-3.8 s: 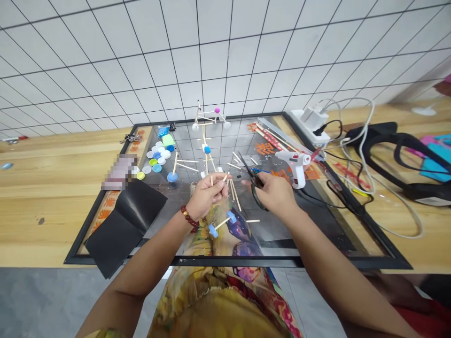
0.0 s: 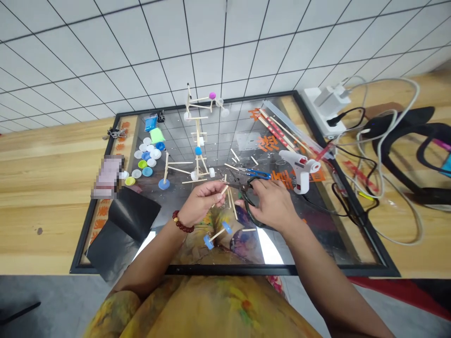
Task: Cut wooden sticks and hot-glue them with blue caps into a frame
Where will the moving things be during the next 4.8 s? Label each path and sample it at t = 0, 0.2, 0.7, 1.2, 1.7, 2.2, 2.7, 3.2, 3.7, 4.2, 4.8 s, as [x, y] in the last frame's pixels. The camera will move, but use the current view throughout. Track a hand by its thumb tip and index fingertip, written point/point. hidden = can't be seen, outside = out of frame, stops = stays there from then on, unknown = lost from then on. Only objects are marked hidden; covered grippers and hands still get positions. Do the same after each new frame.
black scissors: [243, 192] [246, 191] [237, 199] [235, 203] [236, 206] [237, 201] [242, 204] [236, 203] [232, 205] [232, 203] [236, 205]
wooden stick: [222, 193] [220, 191] [216, 195] [216, 196] [216, 197] [217, 194] [212, 187] [217, 194] [214, 192] [218, 193] [222, 199]
left hand: [228, 196]/[228, 189] [224, 197]/[228, 187] [224, 196]/[226, 194] [221, 201]/[228, 206] [217, 199]/[221, 207] [219, 195]/[218, 206] [215, 189]/[218, 190] [217, 195]/[223, 196] [213, 195]/[213, 209] [217, 197]/[223, 201] [221, 202]/[224, 210]
right hand: [240, 199]/[251, 194] [243, 196]/[253, 195] [233, 206]/[248, 204] [230, 211]/[242, 208] [241, 210]/[243, 208] [238, 210]/[245, 211] [233, 209]/[248, 214] [231, 207]/[243, 207] [230, 209]/[235, 207] [231, 207]/[236, 203] [233, 210]/[239, 205]

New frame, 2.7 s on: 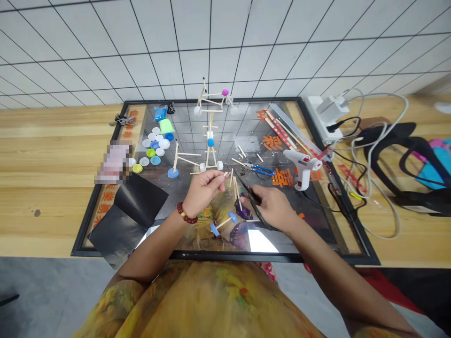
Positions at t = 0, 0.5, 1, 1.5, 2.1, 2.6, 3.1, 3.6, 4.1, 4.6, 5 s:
black scissors: [249, 194] [243, 194] [238, 196] [239, 194] [242, 196] [241, 193] [242, 195] [244, 198] [245, 196] [243, 194] [240, 196]
wooden stick: [223, 177] [227, 183] [225, 181] [227, 184] [231, 189] [224, 182] [225, 187] [227, 186] [229, 185] [228, 187] [229, 189]
left hand: [228, 177]/[229, 180] [229, 184]/[233, 185] [225, 184]/[224, 197] [227, 187]/[232, 191] [231, 190]/[234, 198] [230, 183]/[231, 193] [230, 187]/[228, 200] [230, 188]/[231, 194] [231, 187]/[231, 200] [232, 189]/[234, 202] [227, 191]/[231, 200]
right hand: [241, 199]/[254, 204] [239, 197]/[249, 198] [237, 199]/[241, 198] [238, 198]/[242, 194] [240, 200]/[245, 196] [241, 198]/[245, 194] [242, 202]/[247, 201] [248, 206]/[250, 203] [249, 204]/[251, 204] [248, 203]/[250, 202] [241, 203]/[245, 199]

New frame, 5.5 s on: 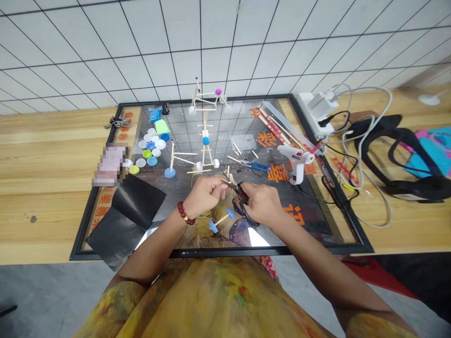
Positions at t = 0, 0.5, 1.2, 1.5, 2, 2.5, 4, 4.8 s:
black scissors: [238, 192] [238, 192] [244, 192] [251, 185] [242, 189] [240, 191] [245, 199] [250, 196]
wooden stick: [223, 184] [220, 180] [215, 174] [217, 178] [222, 179] [224, 181] [226, 182] [224, 177]
left hand: [225, 186]/[225, 199] [228, 180]/[228, 189] [229, 175]/[229, 179] [225, 171]/[229, 175] [229, 179]/[229, 186] [230, 182]/[227, 196] [231, 182]/[231, 194] [229, 176]/[231, 182]
right hand: [238, 198]/[242, 196] [238, 197]/[241, 198] [240, 194]/[250, 200] [247, 188]/[258, 190] [238, 192]/[249, 192] [235, 194]/[244, 193] [240, 202]/[249, 210] [242, 201]/[257, 203]

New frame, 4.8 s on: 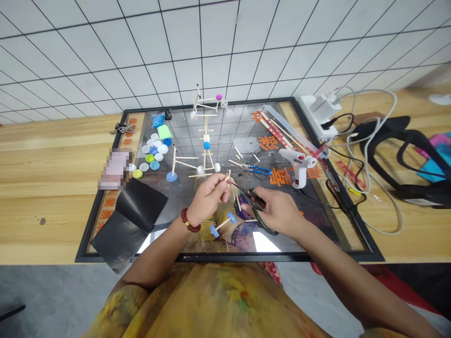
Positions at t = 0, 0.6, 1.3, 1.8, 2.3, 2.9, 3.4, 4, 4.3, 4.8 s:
black scissors: [251, 200] [244, 197] [241, 199] [238, 195] [249, 186] [249, 196] [248, 196] [243, 194] [246, 196] [245, 201]
wooden stick: [224, 181] [229, 193] [230, 191] [224, 189] [235, 177] [237, 181] [234, 181] [230, 182] [233, 184] [234, 191]
left hand: [228, 181]/[231, 186] [233, 191]/[235, 199] [229, 194]/[234, 201] [235, 189]/[235, 183] [243, 177]/[244, 174] [236, 184]/[236, 193] [232, 186]/[233, 192] [229, 184]/[231, 190] [238, 186]/[236, 195] [236, 193]/[236, 203]
right hand: [242, 206]/[258, 207] [239, 202]/[249, 199] [239, 203]/[243, 199] [238, 200]/[242, 199] [248, 194]/[252, 194] [249, 201]/[254, 204] [248, 202]/[251, 201] [244, 200]/[248, 199] [247, 202]/[251, 200] [245, 207]/[248, 203]

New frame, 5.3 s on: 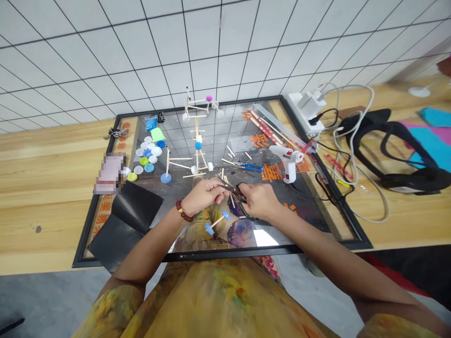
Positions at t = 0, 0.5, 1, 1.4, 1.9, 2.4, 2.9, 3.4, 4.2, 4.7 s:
black scissors: [236, 194] [241, 204] [237, 203] [237, 197] [237, 197] [253, 190] [244, 192] [239, 193] [236, 197] [244, 192]
left hand: [228, 189]/[228, 196] [232, 194]/[229, 203] [234, 195]/[229, 205] [231, 191]/[227, 199] [235, 187]/[230, 198] [230, 185]/[234, 188] [228, 187]/[230, 185] [227, 187]/[228, 199] [228, 189]/[227, 199] [225, 187]/[225, 187]
right hand: [237, 200]/[242, 197] [237, 210]/[247, 213] [238, 210]/[241, 207] [238, 203]/[241, 202] [234, 201]/[238, 200] [243, 191]/[253, 197] [241, 197]/[252, 194] [234, 198]/[247, 195] [237, 199]/[242, 201] [240, 195]/[250, 193]

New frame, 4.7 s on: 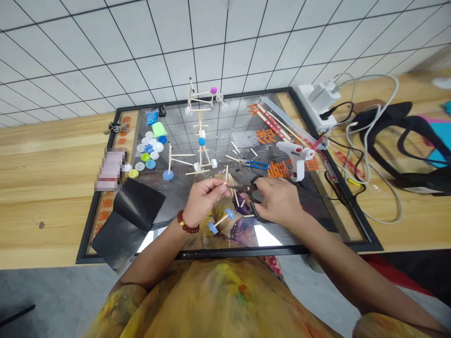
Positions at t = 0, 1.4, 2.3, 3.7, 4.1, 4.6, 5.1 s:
black scissors: [249, 191] [240, 195] [241, 198] [252, 177] [252, 179] [238, 193] [237, 195]
wooden stick: [222, 186] [219, 185] [221, 191] [218, 184] [212, 180] [213, 184] [213, 185]
left hand: [230, 187]/[229, 186] [226, 186]/[225, 187] [228, 191]/[230, 198] [225, 184]/[227, 178] [218, 179]/[218, 182] [221, 183]/[222, 183] [220, 185]/[223, 188]
right hand: [245, 194]/[255, 191] [241, 198]/[246, 196] [244, 203]/[249, 203] [249, 183]/[263, 182] [245, 187]/[258, 184] [233, 203]/[247, 197] [233, 203]/[246, 198]

